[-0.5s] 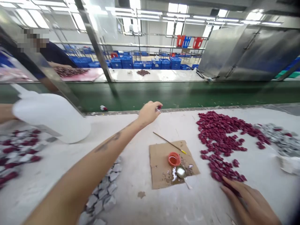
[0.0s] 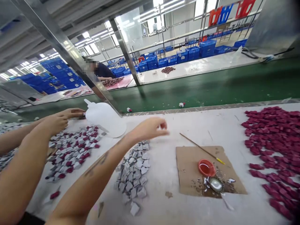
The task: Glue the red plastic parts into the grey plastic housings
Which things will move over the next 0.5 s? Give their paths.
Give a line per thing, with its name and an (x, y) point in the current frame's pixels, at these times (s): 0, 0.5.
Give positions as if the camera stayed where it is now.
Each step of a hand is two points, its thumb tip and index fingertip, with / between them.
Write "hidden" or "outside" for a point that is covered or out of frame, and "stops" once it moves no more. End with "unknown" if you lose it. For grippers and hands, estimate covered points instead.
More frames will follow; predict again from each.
left hand: (169, 133)/(166, 129) (150, 167)/(149, 173)

